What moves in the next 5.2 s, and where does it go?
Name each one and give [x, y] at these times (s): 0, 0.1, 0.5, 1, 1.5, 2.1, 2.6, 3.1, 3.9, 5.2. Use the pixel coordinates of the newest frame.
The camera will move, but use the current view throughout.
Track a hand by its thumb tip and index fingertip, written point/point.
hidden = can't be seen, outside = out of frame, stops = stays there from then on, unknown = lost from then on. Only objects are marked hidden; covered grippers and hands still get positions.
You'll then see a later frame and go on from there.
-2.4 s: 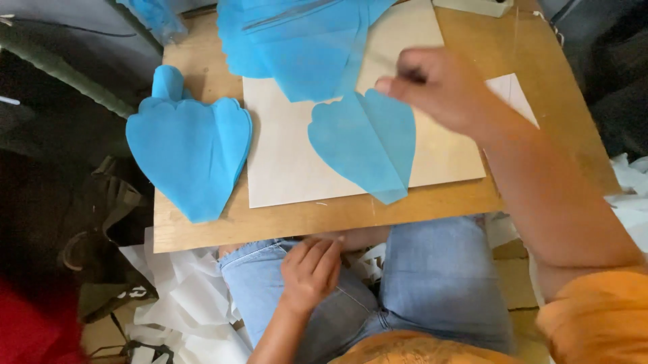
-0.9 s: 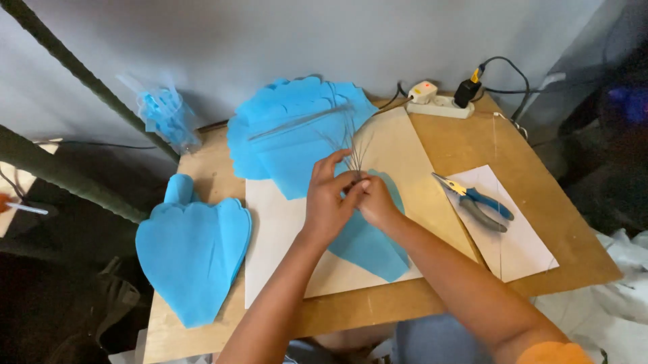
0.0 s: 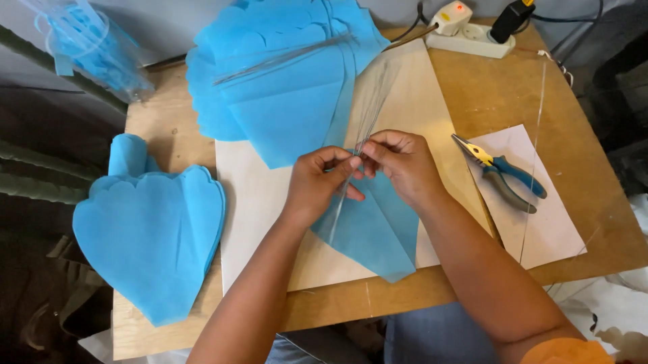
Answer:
bundle of thin metal wires: [357, 152] [357, 154] [346, 156] [353, 158] [352, 159] [351, 158] [318, 144] [326, 145] [333, 149] [348, 160]
pair of thin metal wires: hidden hidden hidden hidden hidden hidden [372, 145] [358, 187] stops
left hand: [359, 159]/[359, 164] [356, 158]/[358, 163] [351, 154]/[354, 160] [355, 162]/[353, 161] [356, 162]/[354, 159] [354, 161]/[353, 160] [322, 137]/[323, 139] [328, 140]/[330, 141] [341, 147]/[339, 147] [356, 163]/[354, 164]
right hand: [363, 147]/[361, 150] [363, 146]/[361, 151] [366, 142]/[365, 147] [358, 152]/[361, 153] [358, 151]/[360, 154] [357, 151]/[360, 153] [369, 143]/[369, 146] [378, 138]/[372, 137] [365, 152]/[358, 151] [361, 151]/[362, 155]

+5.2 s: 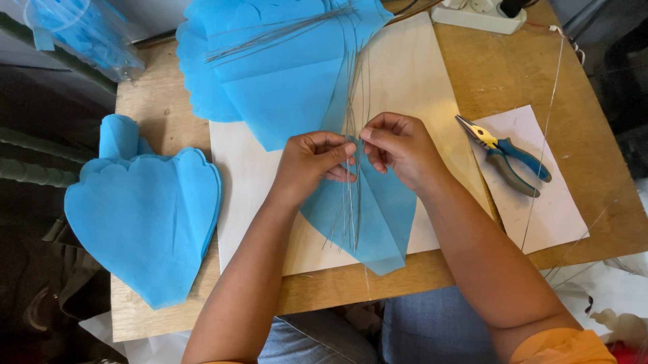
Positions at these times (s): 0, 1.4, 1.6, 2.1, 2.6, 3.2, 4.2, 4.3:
left hand: [357, 147]/[354, 147] [357, 152]/[350, 147] [357, 153]/[350, 149] [350, 144]/[347, 143] [346, 135]/[344, 140] [359, 152]/[354, 154] stops
right hand: [362, 134]/[363, 138] [358, 135]/[367, 136] [354, 139]/[366, 140] [359, 139]/[368, 136] [358, 152]/[350, 137] [365, 130]/[365, 130] [373, 121]/[368, 117] [373, 121]/[368, 116]

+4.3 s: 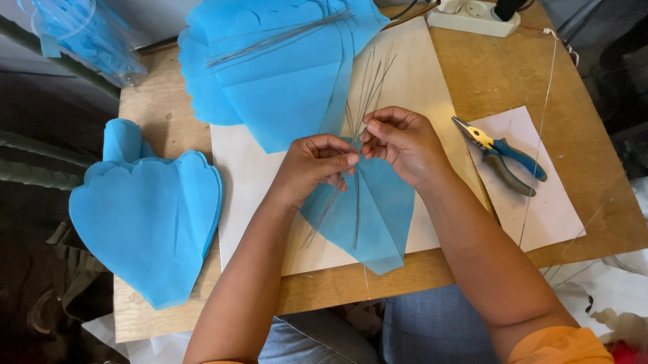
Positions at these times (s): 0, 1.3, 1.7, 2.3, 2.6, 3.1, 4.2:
bundle of thin metal wires: [351, 152] [336, 142] [342, 146] [351, 152] [353, 153] [352, 152] [345, 150]
single thin metal wire: hidden [378, 137] [373, 170] stops
left hand: [357, 157]/[352, 152] [341, 140]/[343, 134] [347, 146]/[347, 142] [358, 154]/[354, 151] [359, 157]/[356, 154] [359, 155]/[355, 154] [351, 152]/[349, 146]
right hand: [371, 123]/[366, 119] [377, 133]/[376, 117] [386, 113]/[388, 113] [362, 142]/[362, 143] [358, 143]/[359, 143] [358, 141]/[360, 144] [370, 127]/[368, 129]

